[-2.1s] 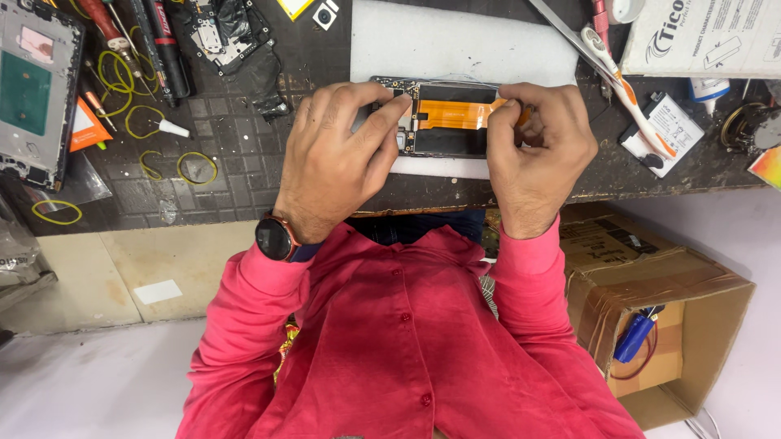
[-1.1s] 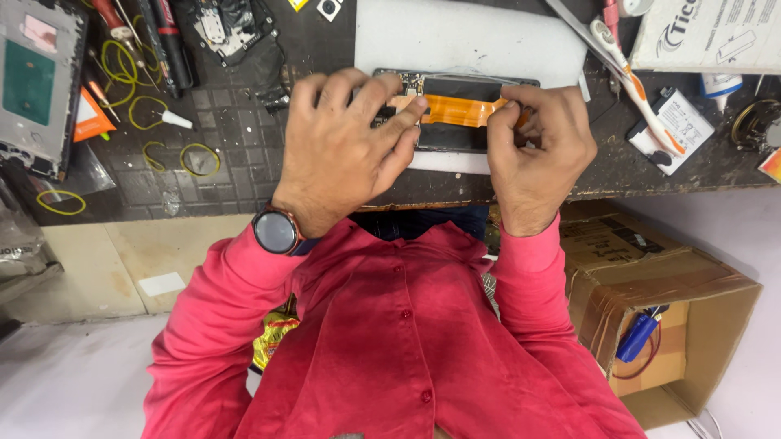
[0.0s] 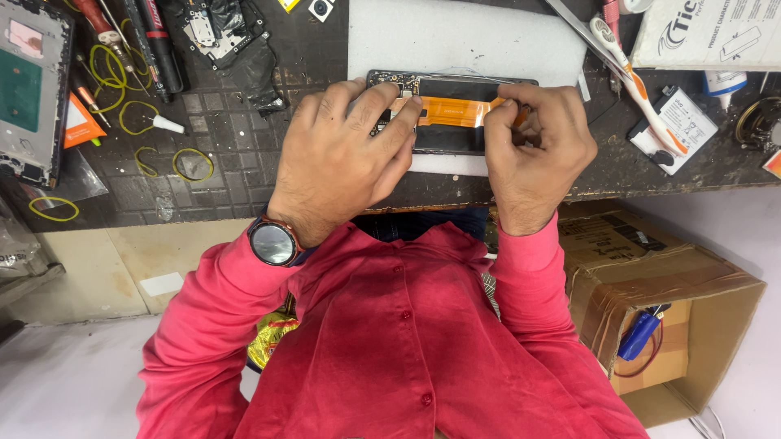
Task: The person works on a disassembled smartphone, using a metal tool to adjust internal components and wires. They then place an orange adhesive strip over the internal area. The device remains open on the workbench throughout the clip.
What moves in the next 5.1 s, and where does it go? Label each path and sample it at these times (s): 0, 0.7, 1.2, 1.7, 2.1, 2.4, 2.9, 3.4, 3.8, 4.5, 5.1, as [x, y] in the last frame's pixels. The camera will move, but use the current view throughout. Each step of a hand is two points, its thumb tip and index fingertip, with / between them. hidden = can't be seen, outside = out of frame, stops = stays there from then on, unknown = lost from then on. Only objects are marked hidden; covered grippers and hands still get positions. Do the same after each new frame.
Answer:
orange flex ribbon cable: [465, 112] [467, 112] [466, 112] [465, 112] [465, 114] [468, 113] [462, 143] [467, 131] [480, 116] [476, 133] [518, 101]
left hand: [409, 137]/[412, 96] [415, 160]/[414, 96] [400, 161]/[415, 97] [395, 165]/[413, 119] [400, 176]/[410, 116] [400, 184]/[411, 117] [400, 217]/[410, 141] [394, 219]/[408, 130] [399, 210]/[418, 125] [410, 213]/[424, 182] outside
right hand: [509, 102]/[508, 92] [511, 102]/[510, 92] [509, 102]/[508, 90] [513, 102]/[508, 96] [513, 104]/[507, 95] [515, 106]/[511, 96] [510, 134]/[509, 123] [519, 117]/[518, 104] [535, 110]/[535, 99] [529, 124]/[527, 108] [579, 92]/[574, 81]

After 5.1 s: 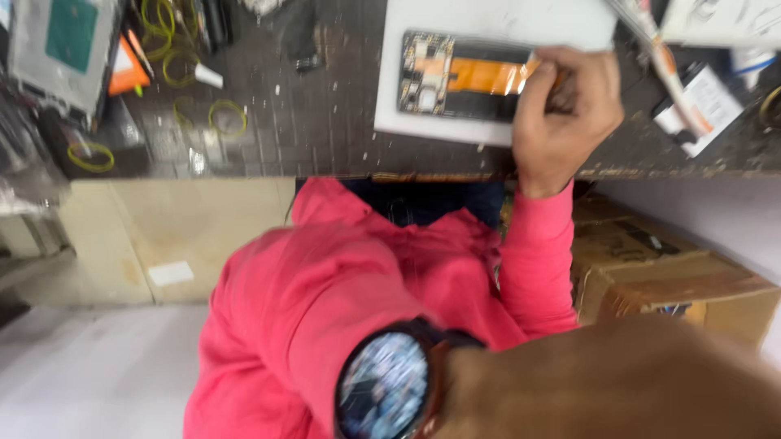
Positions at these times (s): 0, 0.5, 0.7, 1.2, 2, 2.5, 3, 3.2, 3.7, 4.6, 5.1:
orange flex ribbon cable: [497, 78] [464, 105] [465, 103] [468, 98] [476, 92] stops
left hand: [549, 411]/[518, 409] [431, 173]/[399, 190] [419, 137]/[419, 99] [450, 144]/[455, 94] [481, 147]/[502, 87] [480, 147]/[501, 89] [483, 144]/[505, 86] [486, 144]/[515, 80] [483, 142]/[513, 82] [489, 131]/[502, 70] [490, 129]/[500, 79]
right hand: [548, 67]/[541, 56] [500, 95]/[509, 85] [499, 98]/[512, 88] [516, 94]/[519, 84] [550, 99]/[546, 89] [526, 97]/[537, 81] [531, 106]/[532, 89] [522, 119]/[526, 94] [527, 120]/[528, 91] [521, 120]/[527, 86] [513, 126]/[527, 85]

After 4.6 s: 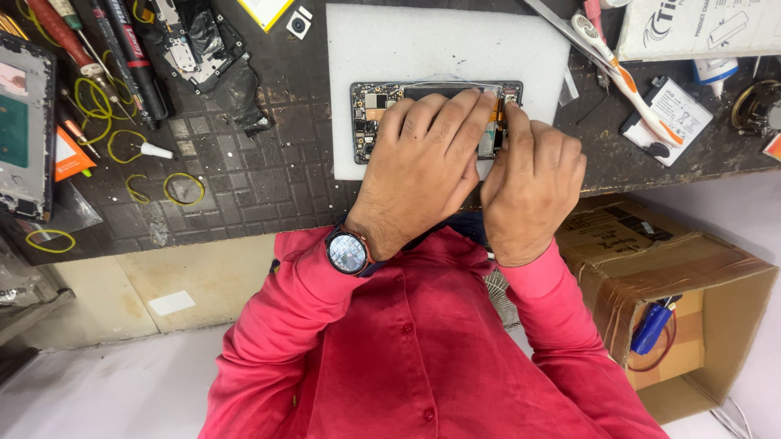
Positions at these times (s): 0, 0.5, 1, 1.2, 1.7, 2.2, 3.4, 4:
left hand: [475, 156]/[486, 93] [475, 153]/[484, 101] [490, 128]/[503, 88] [487, 126]/[506, 89] [483, 133]/[494, 100] [482, 135]/[493, 100] [479, 133]/[486, 98] [479, 135]/[485, 103]
right hand: [510, 141]/[515, 106] [501, 148]/[515, 106] [529, 127]/[533, 103] [529, 133]/[525, 104] [531, 132]/[524, 107] [527, 135]/[510, 102] [519, 142]/[511, 104] [513, 147]/[510, 106]

